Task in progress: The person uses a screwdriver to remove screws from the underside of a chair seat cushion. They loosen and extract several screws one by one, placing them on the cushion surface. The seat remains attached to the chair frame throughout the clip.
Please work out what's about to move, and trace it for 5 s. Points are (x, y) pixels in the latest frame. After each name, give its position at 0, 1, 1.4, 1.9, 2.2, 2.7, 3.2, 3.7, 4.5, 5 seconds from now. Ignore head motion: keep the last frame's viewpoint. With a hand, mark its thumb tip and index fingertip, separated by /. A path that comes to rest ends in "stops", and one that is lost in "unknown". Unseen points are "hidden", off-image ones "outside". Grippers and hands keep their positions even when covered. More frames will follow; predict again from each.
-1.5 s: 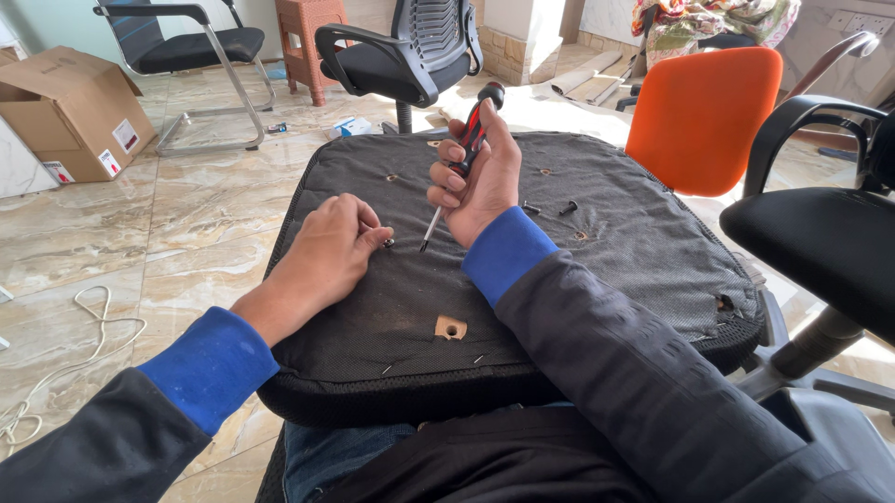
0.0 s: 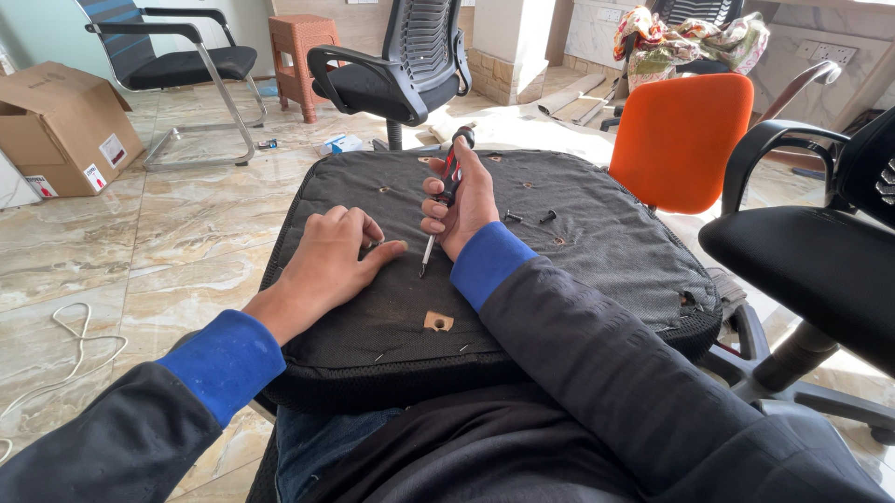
red and black screwdriver: (447, 193) (443, 173) (408, 161) (420, 167) (447, 206) (458, 243) (430, 261) (427, 240) (348, 149) (304, 149)
left hand: (398, 249)/(370, 240) (372, 257)/(373, 231) (371, 256)/(375, 231) (375, 254)/(372, 228) (374, 250)/(373, 234) (376, 250)/(379, 237) (374, 250)/(378, 236) (371, 249)/(373, 231) (362, 154)/(352, 128) (327, 146)/(299, 126)
right hand: (464, 138)/(433, 164) (461, 139)/(441, 127) (425, 122)/(397, 117) (415, 144)/(413, 150) (464, 144)/(443, 173) (457, 229)/(445, 230) (427, 283)/(414, 250) (421, 255)/(411, 233) (405, 124)/(413, 105) (408, 256)/(413, 239)

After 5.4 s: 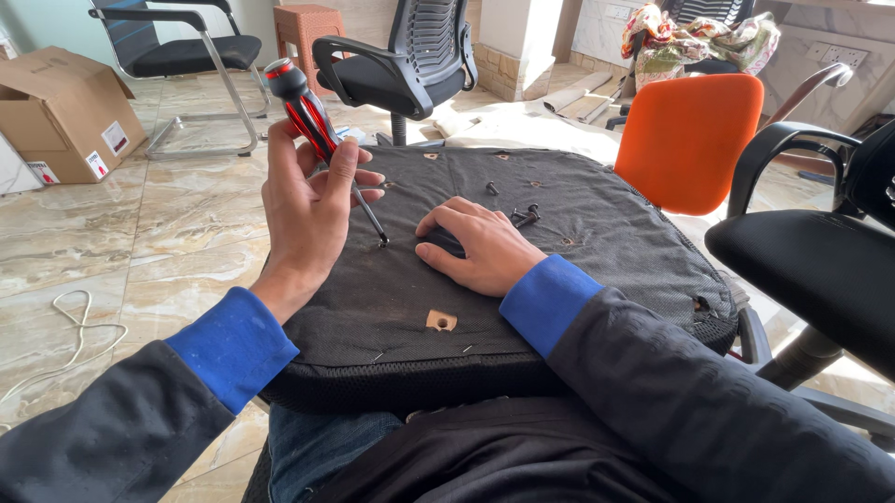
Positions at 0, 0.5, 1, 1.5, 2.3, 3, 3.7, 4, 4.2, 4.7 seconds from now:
red and black screwdriver: (329, 147) (326, 187) (329, 225) (330, 221) (334, 209) (418, 126) (403, 147) (402, 143) (404, 147) (385, 154)
small silver screw: (383, 243) (383, 243) (383, 243) (383, 243) (383, 243) (383, 243) (399, 233) (396, 234) (399, 236) (388, 245)
left hand: (350, 143)/(323, 123) (335, 168)/(333, 191) (347, 206)/(338, 223) (349, 200)/(346, 222) (355, 185)/(359, 211) (412, 186)/(416, 189) (410, 218)/(415, 221) (407, 210)/(413, 216) (408, 213)/(413, 218) (393, 222)/(397, 226)
right hand: (419, 250)/(423, 231) (576, 204)/(641, 184) (620, 215)/(650, 234) (647, 233)/(688, 248) (638, 193)/(665, 169) (436, 68)/(441, 39) (401, 84)/(394, 61) (408, 82)/(398, 54) (414, 82)/(395, 55) (391, 90)/(368, 109)

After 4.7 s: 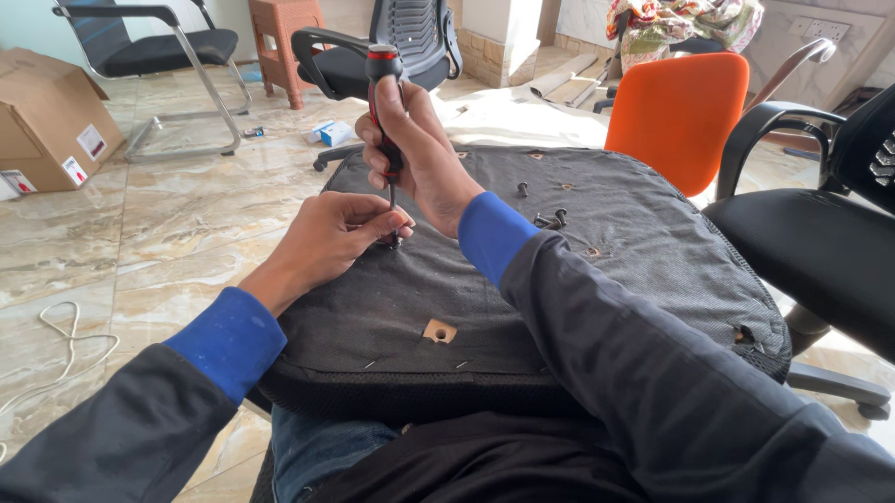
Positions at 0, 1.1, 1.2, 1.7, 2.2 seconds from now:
red and black screwdriver: (390, 147) (420, 145) (419, 146) (430, 142) (420, 141)
small silver screw: (394, 243) (418, 239) stops
left hand: (400, 217)/(405, 221) (404, 229)/(412, 212) (398, 241)/(409, 216) (405, 242)/(412, 230) (406, 242)/(416, 226)
right hand: (395, 78)/(372, 100) (451, 98)/(397, 125) (454, 95)/(399, 127) (464, 98)/(412, 125) (458, 101)/(411, 125)

